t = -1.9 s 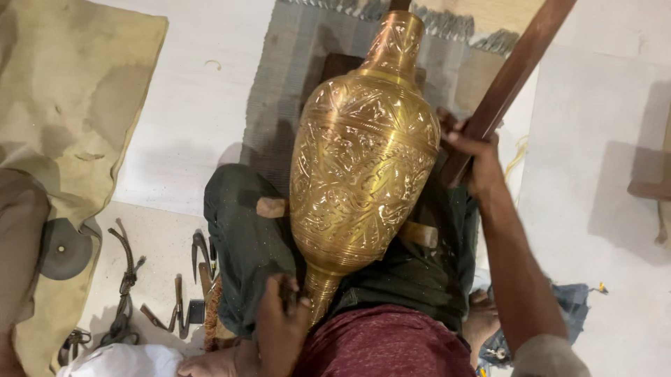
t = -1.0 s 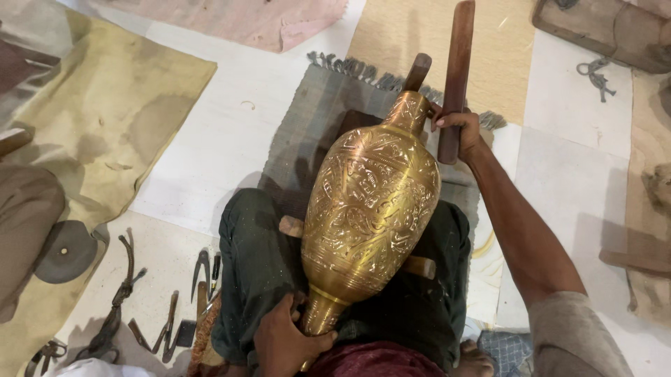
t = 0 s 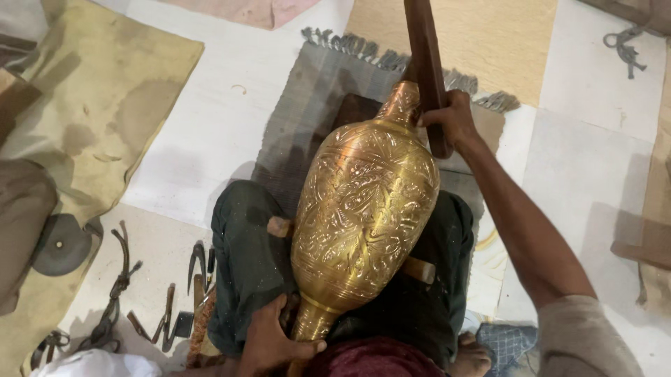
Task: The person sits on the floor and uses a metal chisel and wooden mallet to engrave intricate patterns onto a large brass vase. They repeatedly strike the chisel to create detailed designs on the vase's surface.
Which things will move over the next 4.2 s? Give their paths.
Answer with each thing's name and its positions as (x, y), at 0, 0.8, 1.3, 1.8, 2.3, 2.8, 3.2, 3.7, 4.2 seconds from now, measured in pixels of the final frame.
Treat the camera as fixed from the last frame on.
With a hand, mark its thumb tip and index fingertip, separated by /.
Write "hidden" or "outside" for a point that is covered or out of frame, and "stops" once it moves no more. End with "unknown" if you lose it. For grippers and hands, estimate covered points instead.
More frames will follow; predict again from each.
engraved brass vase: (364, 213) (347, 229) stops
flat wooden mallet stick: (428, 65) (433, 254) (445, 262) (491, 258) (489, 274) (391, 223) (350, 208) (303, 215) (295, 212)
metal chisel: (290, 311) (287, 253) (299, 258) (309, 257) (326, 271) (326, 278) stops
left hand: (318, 346)/(294, 301) (301, 268)/(294, 254) (313, 272)/(302, 235) (331, 272)/(312, 233) (331, 281)/(325, 251) (323, 292)/(323, 259) (322, 289)/(320, 260) (320, 289)/(324, 268) (317, 293)/(318, 270)
right hand: (412, 113)/(419, 99) (438, 288)/(451, 278) (427, 326)/(439, 307) (451, 327)/(455, 305) (455, 326)/(460, 307) (445, 317)/(444, 293) (462, 291)/(450, 252) (415, 287)/(412, 257) (401, 277)/(403, 253)

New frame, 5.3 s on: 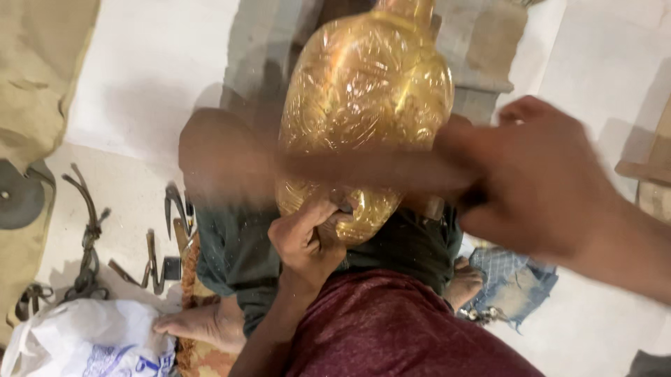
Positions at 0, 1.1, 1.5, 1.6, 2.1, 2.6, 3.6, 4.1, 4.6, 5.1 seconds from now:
flat wooden mallet stick: (341, 170) (490, 113) (511, 152) (546, 179) (584, 194) (559, 202) (569, 204) (592, 207) (593, 222) (610, 213)
metal chisel: (342, 204) (255, 186) (299, 182) (311, 183) (309, 188) (332, 187) (343, 195) (401, 253) (480, 317) (470, 309)
left hand: (328, 218)/(334, 196) (272, 193)/(247, 171) (317, 193)/(294, 167) (326, 194)/(304, 166) (325, 198)/(304, 171) (349, 201)/(330, 171) (358, 209)/(338, 177) (420, 259)/(421, 237) (476, 319)/(482, 266) (480, 307)/(484, 259)
right hand: (480, 196)/(477, 187) (461, 164)/(469, 149) (462, 201)/(474, 175) (473, 230)/(492, 200) (497, 250)/(524, 220) (485, 251)/(504, 219) (476, 255)/(501, 229) (470, 265)/(506, 236) (495, 281)/(518, 243) (492, 280)/(525, 236)

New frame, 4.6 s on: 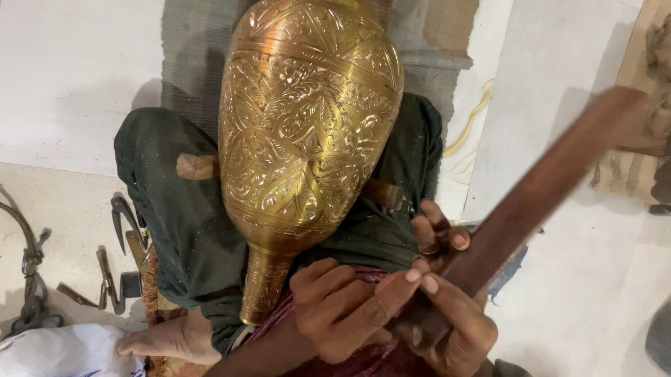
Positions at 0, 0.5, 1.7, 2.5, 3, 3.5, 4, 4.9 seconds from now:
flat wooden mallet stick: (524, 209) (541, 199) (515, 188) (469, 201) (532, 203) (482, 198) (516, 223) (525, 280)
metal chisel: (404, 330) (394, 320) (377, 308) (371, 316) (375, 316) (348, 316) (373, 319) (371, 315)
left hand: (400, 332)/(406, 271) (404, 318)/(410, 261) (384, 284)/(392, 267) (384, 270)/(390, 270) (395, 281)/(398, 261) (379, 277)/(371, 244) (377, 266)/(375, 244) (378, 266)/(371, 244)
right hand: (429, 281)/(453, 236) (427, 279)/(460, 228) (405, 269)/(433, 230) (407, 274)/(417, 229) (402, 269)/(436, 235) (404, 269)/(424, 232) (399, 276)/(437, 245) (394, 275)/(434, 261)

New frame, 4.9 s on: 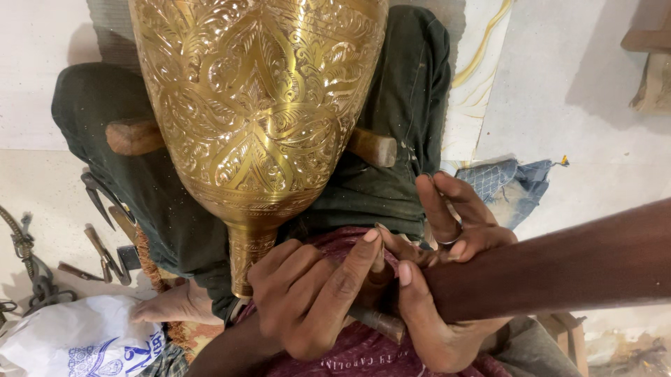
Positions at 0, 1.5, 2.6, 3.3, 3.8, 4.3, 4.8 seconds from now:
flat wooden mallet stick: (587, 267) (558, 190) (538, 152) (530, 166) (529, 169) (523, 138) (405, 115)
metal chisel: (372, 319) (370, 289) (351, 262) (358, 249) (350, 240) (309, 238) (173, 155)
left hand: (380, 251)/(368, 227) (399, 274)/(369, 214) (374, 228)/(371, 205) (368, 228)/(369, 204) (369, 219)/(373, 200) (341, 221)/(333, 200) (195, 191)/(184, 152)
right hand: (402, 255)/(454, 240) (412, 247)/(454, 212) (419, 236)/(446, 195) (410, 234)/(443, 194) (408, 230)/(443, 196) (406, 222)/(435, 178) (361, 221)/(377, 201)

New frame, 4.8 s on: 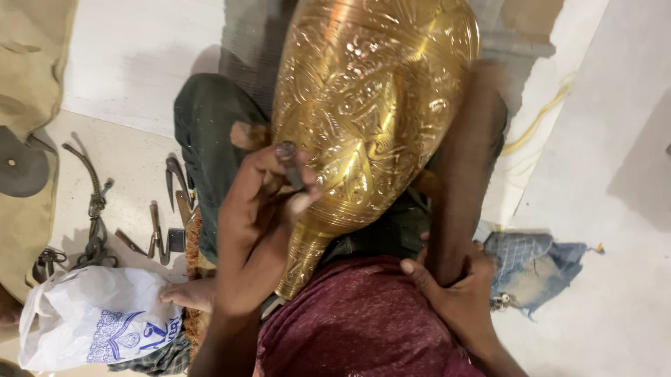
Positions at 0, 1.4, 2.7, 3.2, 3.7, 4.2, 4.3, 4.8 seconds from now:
flat wooden mallet stick: (465, 178) (468, 157) (498, 74) outside (457, 42) (487, 5) (532, 3) (449, 26)
metal chisel: (291, 170) (350, 109) (393, 102) (393, 98) (392, 104) (396, 97) stops
left hand: (295, 201)/(303, 170) (349, 150)/(353, 98) (351, 125)/(388, 75) (342, 123)/(383, 81) (346, 119)/(389, 83) (344, 119)/(390, 77) (348, 120)/(382, 74) (345, 122)/(384, 82)
right hand: (406, 263)/(424, 248) (413, 252)/(428, 230) (480, 208)/(489, 189) (514, 162)/(537, 145) (510, 147)/(526, 122) (490, 125)/(519, 125) (505, 142)/(516, 126) (508, 141)/(529, 128)

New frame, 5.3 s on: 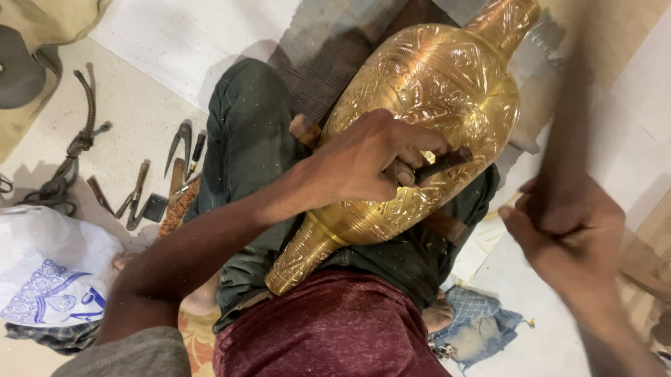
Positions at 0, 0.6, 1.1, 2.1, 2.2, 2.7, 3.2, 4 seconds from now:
flat wooden mallet stick: (571, 110) (503, 120) (594, 109) (486, 133) (612, 110) (541, 127) (479, 135) (587, 141)
metal chisel: (442, 165) (439, 166) (436, 165) (435, 167) (435, 166) (431, 166) (429, 167) (424, 169)
left hand: (393, 166)/(437, 147) (390, 169)/(438, 147) (389, 171)/(438, 147) (383, 173)/(434, 150) (387, 174)/(440, 148) (377, 173)/(427, 149) stops
right hand: (508, 209)/(520, 202) (511, 228)/(523, 219) (503, 217)/(513, 211) (505, 227)/(522, 220) (506, 224)/(521, 233) (492, 225)/(510, 226) (489, 229)/(498, 219) (488, 218)/(501, 213)

